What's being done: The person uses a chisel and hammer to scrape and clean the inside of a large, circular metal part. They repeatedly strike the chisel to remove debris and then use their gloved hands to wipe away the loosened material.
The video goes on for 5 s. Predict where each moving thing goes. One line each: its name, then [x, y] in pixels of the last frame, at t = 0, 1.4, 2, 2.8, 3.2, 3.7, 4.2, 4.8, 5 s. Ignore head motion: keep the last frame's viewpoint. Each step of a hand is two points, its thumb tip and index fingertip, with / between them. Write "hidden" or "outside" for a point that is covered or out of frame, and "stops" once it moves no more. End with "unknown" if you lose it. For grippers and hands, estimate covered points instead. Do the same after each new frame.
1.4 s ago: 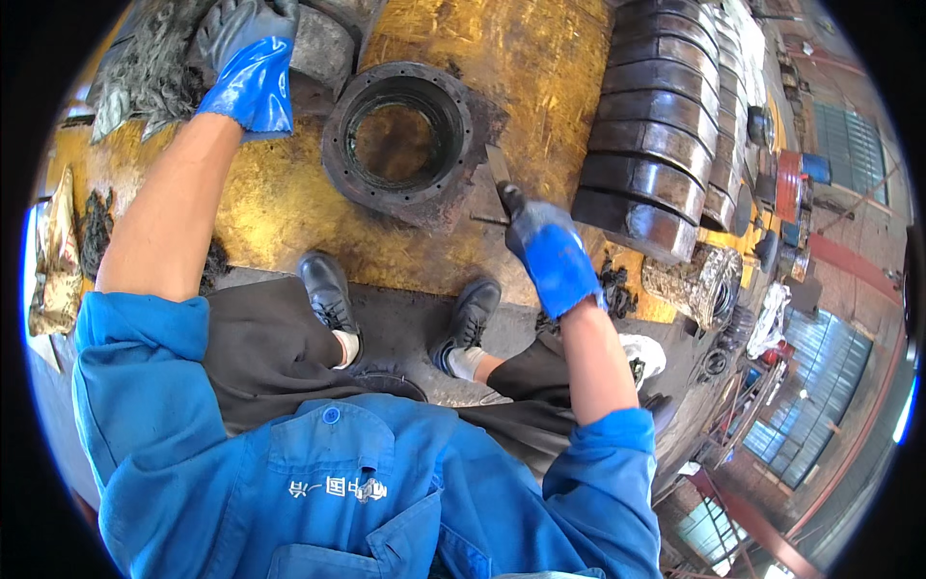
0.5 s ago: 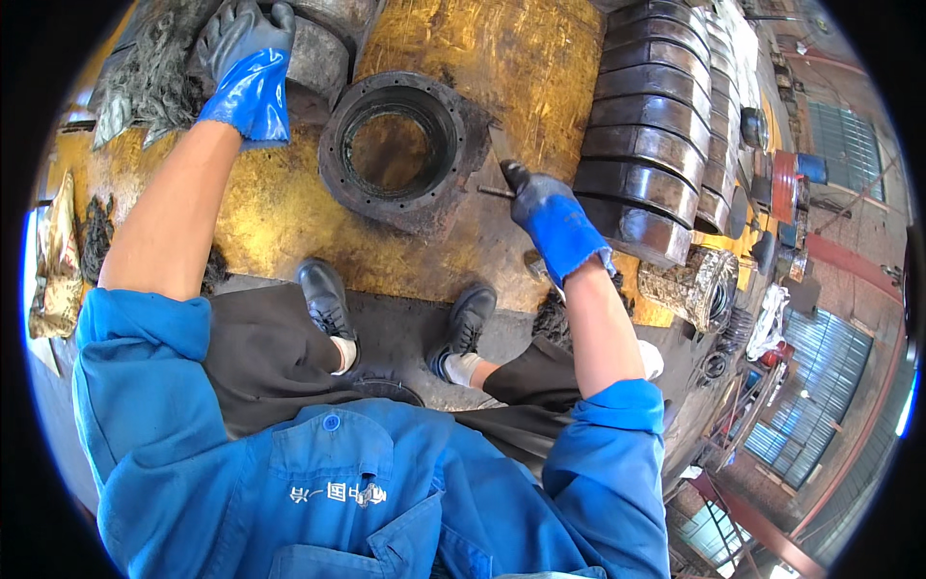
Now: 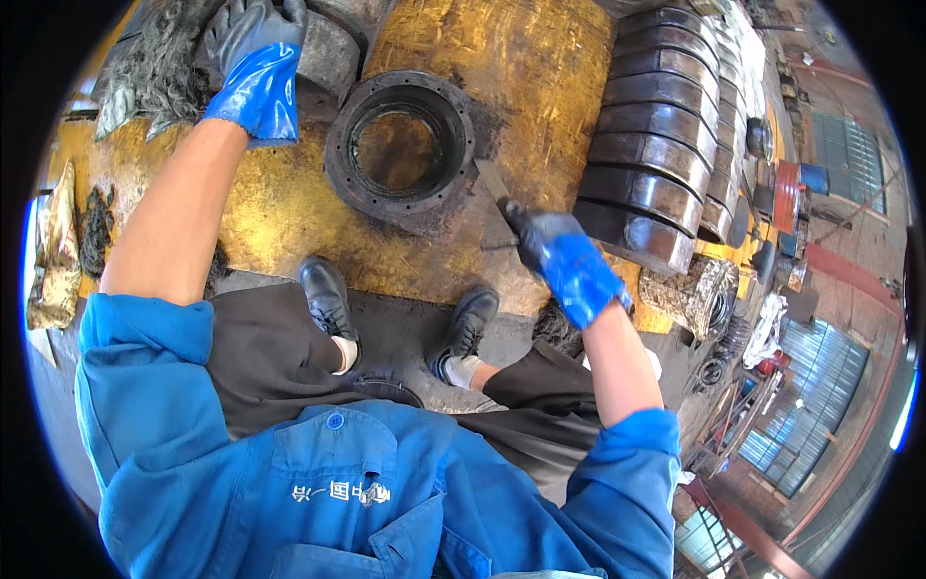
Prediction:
flat metal chisel scraper with T-handle: [502, 200] [506, 158] [509, 185] [486, 156] [491, 137] [486, 265] [474, 273] [443, 254] [429, 254]
left hand: [287, 0]/outside outside [275, 4]/[237, 0] outside outside outside outside stops
right hand: [514, 204]/[527, 235] [512, 176]/[515, 173] [522, 207]/[528, 201] [513, 195]/[500, 172] [506, 166]/[499, 150] [518, 304]/[493, 271] [512, 305]/[482, 276] [480, 286]/[471, 272] [457, 280]/[441, 258]

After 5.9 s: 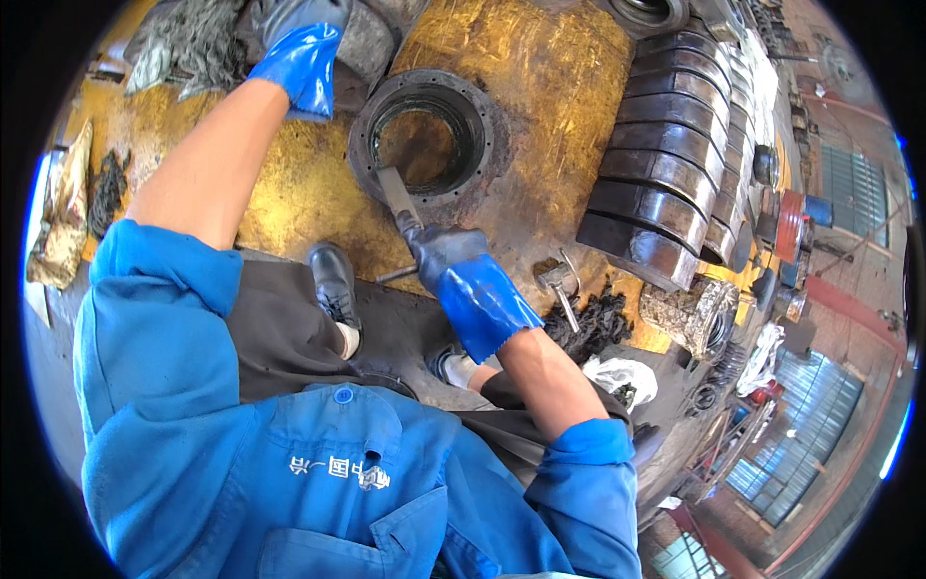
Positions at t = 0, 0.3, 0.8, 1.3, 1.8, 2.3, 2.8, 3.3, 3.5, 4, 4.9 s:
flat metal chisel scraper with T-handle: [405, 216] [463, 252] [449, 263] [422, 226] [458, 238] [450, 254] [440, 238] [471, 230] [473, 204] [487, 205] [528, 196]
left hand: outside outside outside [117, 218]/[111, 192] [51, 301]/[67, 259] unknown
right hand: [426, 250]/[423, 233] [464, 341]/[466, 306] [438, 290]/[438, 288] [390, 260]/[389, 251] [446, 260]/[448, 238] [438, 273]/[442, 262] [431, 261]/[431, 243] [465, 241]/[464, 229] [471, 222]/[472, 210] [476, 219]/[490, 201] [511, 225]/[521, 207]

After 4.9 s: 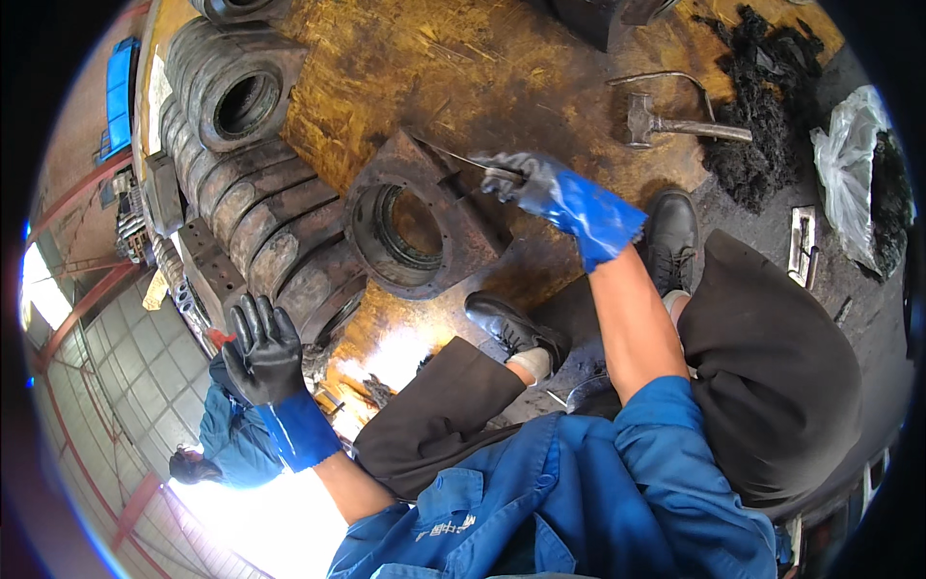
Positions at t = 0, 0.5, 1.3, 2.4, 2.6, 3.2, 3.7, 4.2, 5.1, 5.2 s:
flat metal chisel scraper with T-handle: [466, 159] [468, 164] [425, 179] [418, 174] [424, 166] [455, 202] [475, 229] [502, 234] [499, 180] [492, 181]
left hand: [222, 347]/[235, 306] [238, 328]/[251, 288] [234, 333]/[247, 293] [225, 356]/[237, 311] [226, 361]/[234, 316] [214, 385]/[217, 338] [214, 390]/[216, 337] [211, 406]/[210, 347] [196, 391]/[193, 333] [198, 405]/[188, 356]
right hand: [499, 191]/[478, 173] [502, 178]/[486, 175] [429, 210]/[422, 189] [420, 197]/[411, 191] [417, 189]/[412, 183] [447, 228]/[440, 225] [460, 241]/[455, 241] [491, 260]/[490, 263] [519, 181]/[521, 190] [510, 181]/[514, 189]

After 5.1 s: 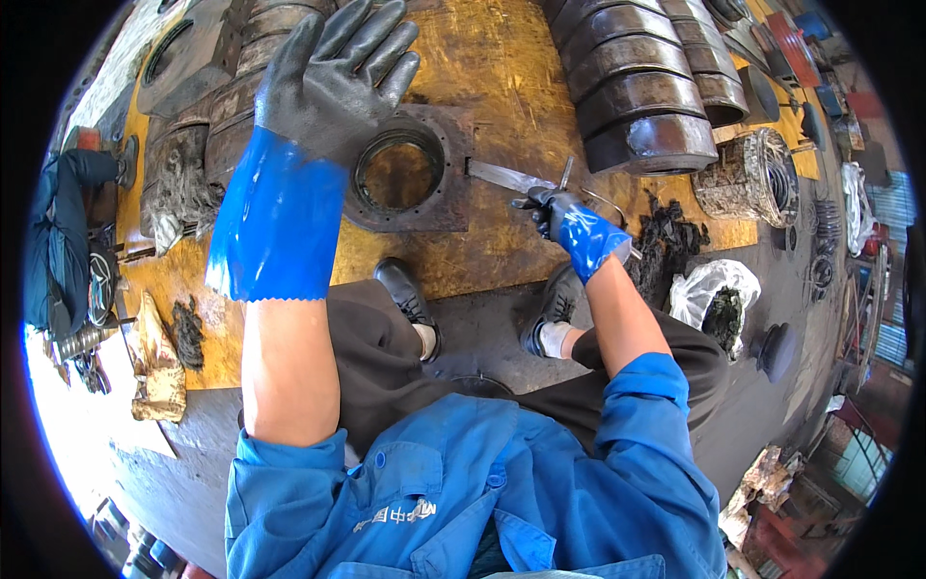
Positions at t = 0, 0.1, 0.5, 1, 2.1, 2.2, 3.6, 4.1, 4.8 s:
flat metal chisel scraper with T-handle: [521, 182] [518, 179] [512, 178] [499, 184] [527, 184] [527, 185] [508, 168] stops
left hand: [310, 21]/[368, 6] [289, 26]/[362, 3] [321, 16]/[375, 8] [332, 18]/[381, 15] [297, 31]/[343, 22] [297, 32]/[342, 23] [277, 45]/[322, 31] [282, 44]/[328, 30] [309, 32]/[363, 21]
right hand: [532, 191]/[528, 196] [529, 187]/[527, 193] [517, 187]/[512, 190] [500, 186]/[491, 198] [544, 197]/[536, 195] [544, 199]/[536, 195] [513, 167]/[503, 174] [519, 173]/[507, 178] [524, 158]/[515, 168]

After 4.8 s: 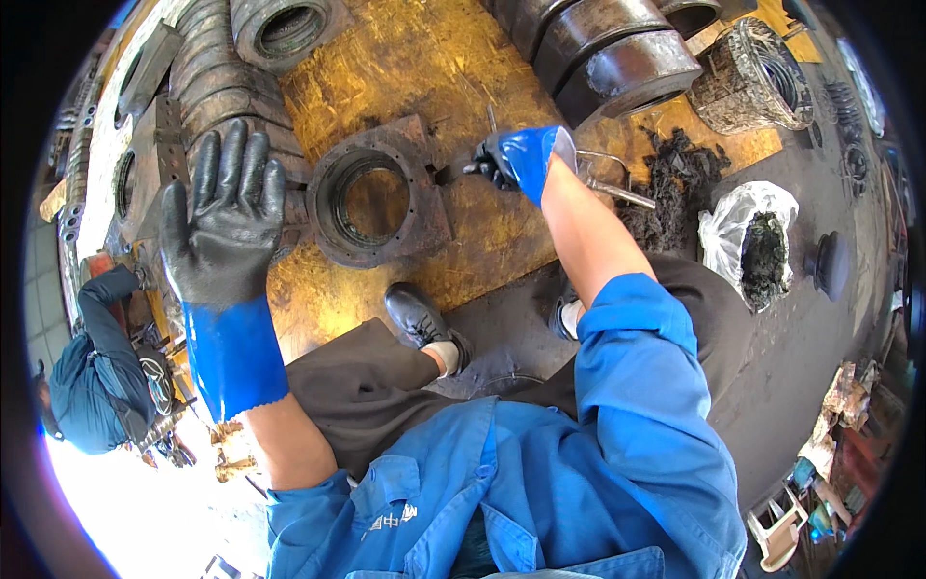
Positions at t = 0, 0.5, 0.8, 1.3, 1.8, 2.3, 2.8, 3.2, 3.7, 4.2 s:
flat metal chisel scraper with T-handle: [469, 164] [465, 183] [470, 170] [466, 173] [481, 185] [487, 245] [447, 283] [427, 261] [426, 218] [405, 189]
left hand: [171, 189]/[218, 134] [176, 184]/[227, 130] [164, 193]/[217, 136] [152, 201]/[201, 139] [167, 192]/[194, 143] [176, 207]/[170, 174] [175, 184]/[187, 156] [168, 202]/[199, 157] [163, 197]/[181, 152] [145, 253]/[162, 191]
right hand: [476, 149]/[471, 163] [464, 190]/[461, 203] [481, 176]/[480, 188] [481, 176]/[482, 189] [496, 189]/[500, 196] [519, 252]/[497, 235] [475, 293]/[488, 274] [457, 271]/[468, 256] [451, 220]/[462, 212] [442, 196]/[437, 189]

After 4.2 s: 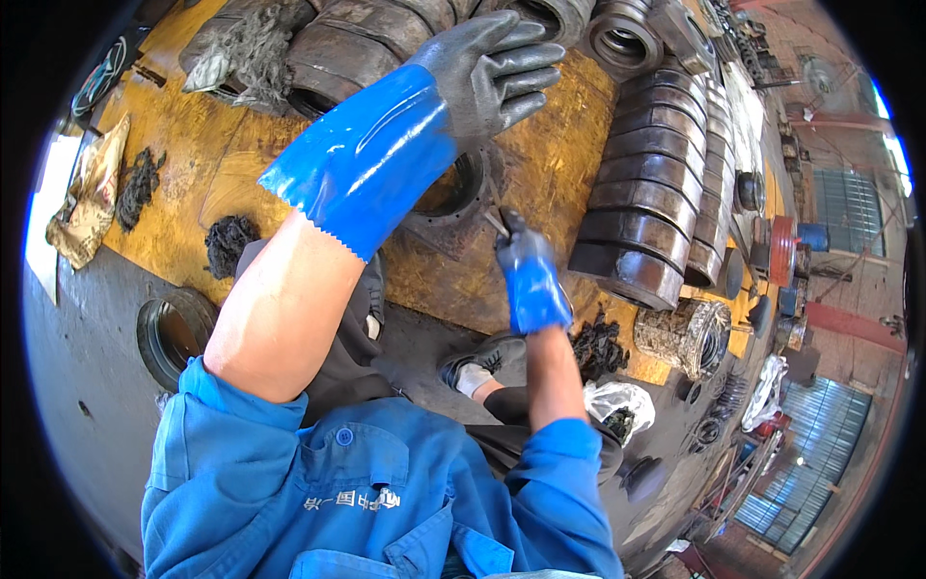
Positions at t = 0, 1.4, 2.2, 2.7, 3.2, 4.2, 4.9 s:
flat metal chisel scraper with T-handle: [501, 208] [544, 271] stops
thin bent metal rod: [571, 301] [571, 301] [571, 301] [540, 298] [607, 290] [569, 247] [540, 232]
left hand: [474, 14]/[536, 30] [546, 65]/[561, 81] [543, 85]/[565, 106] [562, 108]/[561, 120] [599, 136]/[591, 141] [567, 272]/[541, 266] [558, 192]/[571, 200]
right hand: [510, 237]/[506, 228] [459, 301]/[450, 304] [569, 327]/[580, 331] [538, 339]/[554, 330] [601, 315]/[603, 320] [531, 293]/[509, 289] [541, 266]/[520, 258]

